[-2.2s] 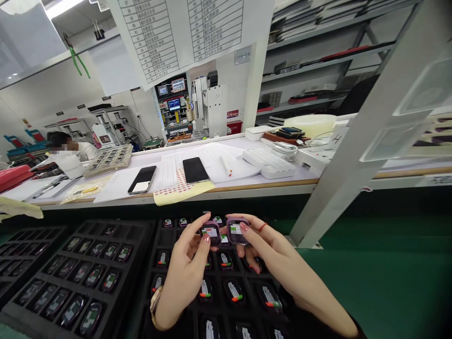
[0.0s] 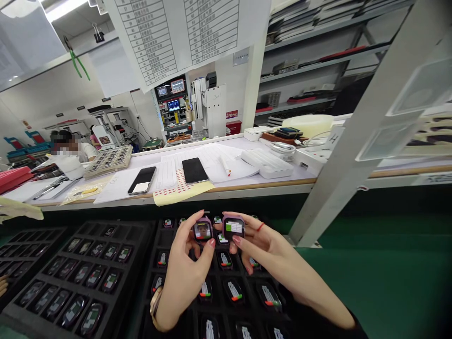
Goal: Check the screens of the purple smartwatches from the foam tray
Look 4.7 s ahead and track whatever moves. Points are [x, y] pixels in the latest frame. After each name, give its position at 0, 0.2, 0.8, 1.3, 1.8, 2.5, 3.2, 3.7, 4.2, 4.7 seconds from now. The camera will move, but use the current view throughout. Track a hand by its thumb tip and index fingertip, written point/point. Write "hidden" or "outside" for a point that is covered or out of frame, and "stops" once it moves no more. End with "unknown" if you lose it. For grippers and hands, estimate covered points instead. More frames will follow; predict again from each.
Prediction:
purple smartwatch: [203, 230] [203, 230] [189, 228] [200, 234] [221, 243] [221, 242] [216, 235] [222, 239] [228, 244] [232, 247]
purple smartwatch: [234, 228] [234, 229] [253, 224] [259, 231] hidden hidden hidden hidden hidden hidden
left hand: [210, 237]/[200, 212] [211, 238]/[201, 212] [199, 234]/[182, 207] [209, 246]/[193, 211] [225, 255]/[215, 218] [222, 253]/[215, 217] [221, 245]/[207, 213] [224, 251]/[215, 216] [232, 260]/[222, 219] [235, 264]/[227, 220]
right hand: [230, 230]/[221, 214] [232, 229]/[221, 215] [246, 231]/[243, 207] [250, 227]/[251, 220] [238, 232]/[217, 228] [236, 242]/[224, 248] [238, 256]/[225, 262] [242, 251]/[229, 253] [247, 243]/[234, 250] [250, 244]/[238, 253]

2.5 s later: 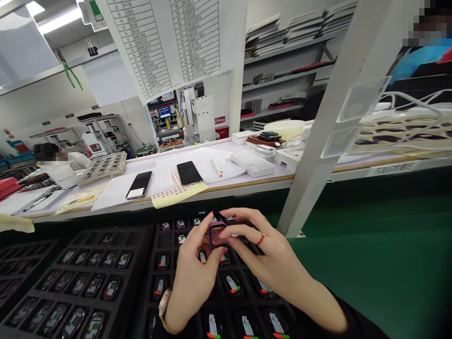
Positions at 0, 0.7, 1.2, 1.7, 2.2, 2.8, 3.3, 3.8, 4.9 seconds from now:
purple smartwatch: [218, 234] [213, 230] [219, 232] [224, 236] [228, 238] [227, 239] [220, 237] [219, 235] [229, 241]
left hand: [220, 246]/[211, 213] [219, 238]/[204, 211] [222, 244]/[212, 213] [229, 251]/[218, 216] [232, 255]/[222, 216] [230, 253]/[222, 216] [225, 248]/[215, 216] [222, 249]/[215, 216] [232, 255]/[223, 218]
right hand: [231, 232]/[222, 238] [234, 244]/[223, 249] [237, 240]/[226, 242] [240, 232]/[230, 239] [243, 233]/[233, 242] [239, 232]/[227, 234] [229, 232]/[212, 216] [225, 233]/[212, 214] [229, 233]/[215, 226]

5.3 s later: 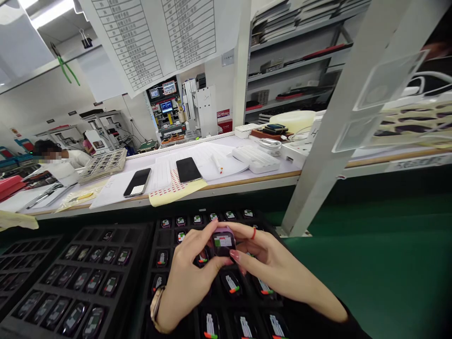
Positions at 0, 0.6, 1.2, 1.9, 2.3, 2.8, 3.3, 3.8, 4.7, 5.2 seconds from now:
purple smartwatch: [224, 242] [223, 241] [223, 242] [161, 234] [166, 235] [164, 237] hidden hidden [164, 238] [164, 238]
purple smartwatch with yellow battery: hidden hidden hidden [182, 237] [182, 237] [182, 237] [182, 237] [183, 238] [204, 227] [216, 237]
left hand: [226, 256]/[219, 220] [226, 255]/[219, 219] [225, 254]/[219, 218] [167, 232]/[164, 226] [169, 235]/[168, 231] [168, 236]/[166, 230] [184, 232]/[181, 226] [184, 230]/[182, 226] [201, 224]/[201, 214] [207, 241]/[221, 225]
right hand: [228, 248]/[213, 225] [225, 245]/[212, 225] [225, 247]/[210, 227] [287, 227]/[265, 211] [236, 223]/[231, 222] [225, 224]/[225, 218] [225, 227]/[224, 221] [226, 225]/[226, 222] [214, 235]/[211, 233] [222, 245]/[223, 242]

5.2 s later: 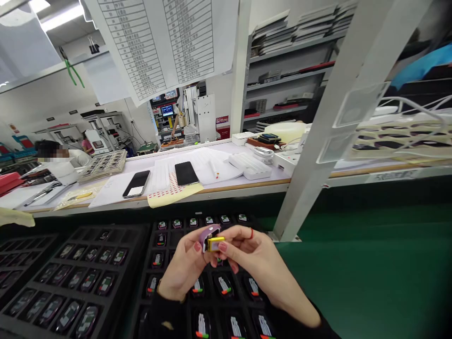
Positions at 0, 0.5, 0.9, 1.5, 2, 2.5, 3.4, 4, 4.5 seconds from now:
purple smartwatch with yellow battery: [210, 236] [211, 241] [217, 247] [198, 243] [189, 235] [190, 230] [194, 226] [191, 229] [199, 231]
purple smartwatch: [228, 238] [228, 238] [228, 238] [228, 238] [226, 241] [214, 222] [223, 221] [218, 224] [221, 225]
left hand: [201, 240]/[215, 226] [204, 249]/[217, 231] [212, 262]/[220, 235] [204, 260]/[196, 226] [197, 246]/[190, 222] [198, 238]/[192, 218] [198, 231]/[193, 217] [188, 221]/[193, 218] [203, 235]/[199, 219]
right hand: [215, 243]/[216, 241] [216, 242]/[222, 250] [222, 240]/[233, 243] [233, 223]/[234, 232] [216, 237]/[218, 235] [204, 227]/[208, 209] [225, 215]/[216, 208] [216, 220]/[210, 210] [224, 213]/[214, 215]

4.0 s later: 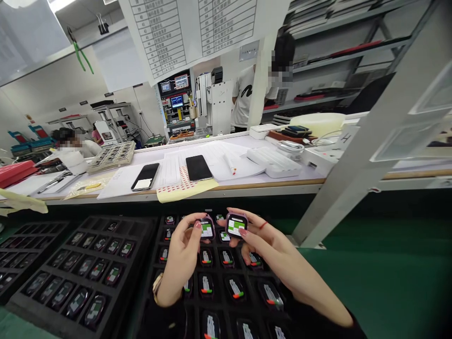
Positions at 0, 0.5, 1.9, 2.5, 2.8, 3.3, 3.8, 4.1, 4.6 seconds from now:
purple smartwatch with yellow battery: [205, 229] [214, 232] [213, 234] [215, 230] [215, 230] [213, 233] [214, 232] [213, 231] [205, 228]
left hand: [202, 221]/[206, 217] [219, 237]/[214, 219] [209, 227]/[214, 223] [216, 235]/[215, 218] [218, 235]/[215, 217] [208, 225]/[213, 220] [210, 229]/[214, 219] [209, 228]/[212, 219] [208, 227]/[205, 219]
right hand: [237, 223]/[227, 209] [247, 215]/[232, 216] [235, 219]/[229, 215] [237, 220]/[229, 216] [236, 218]/[229, 215] [234, 220]/[228, 216] [235, 219]/[229, 217] [241, 217]/[228, 214] [234, 224]/[225, 205]

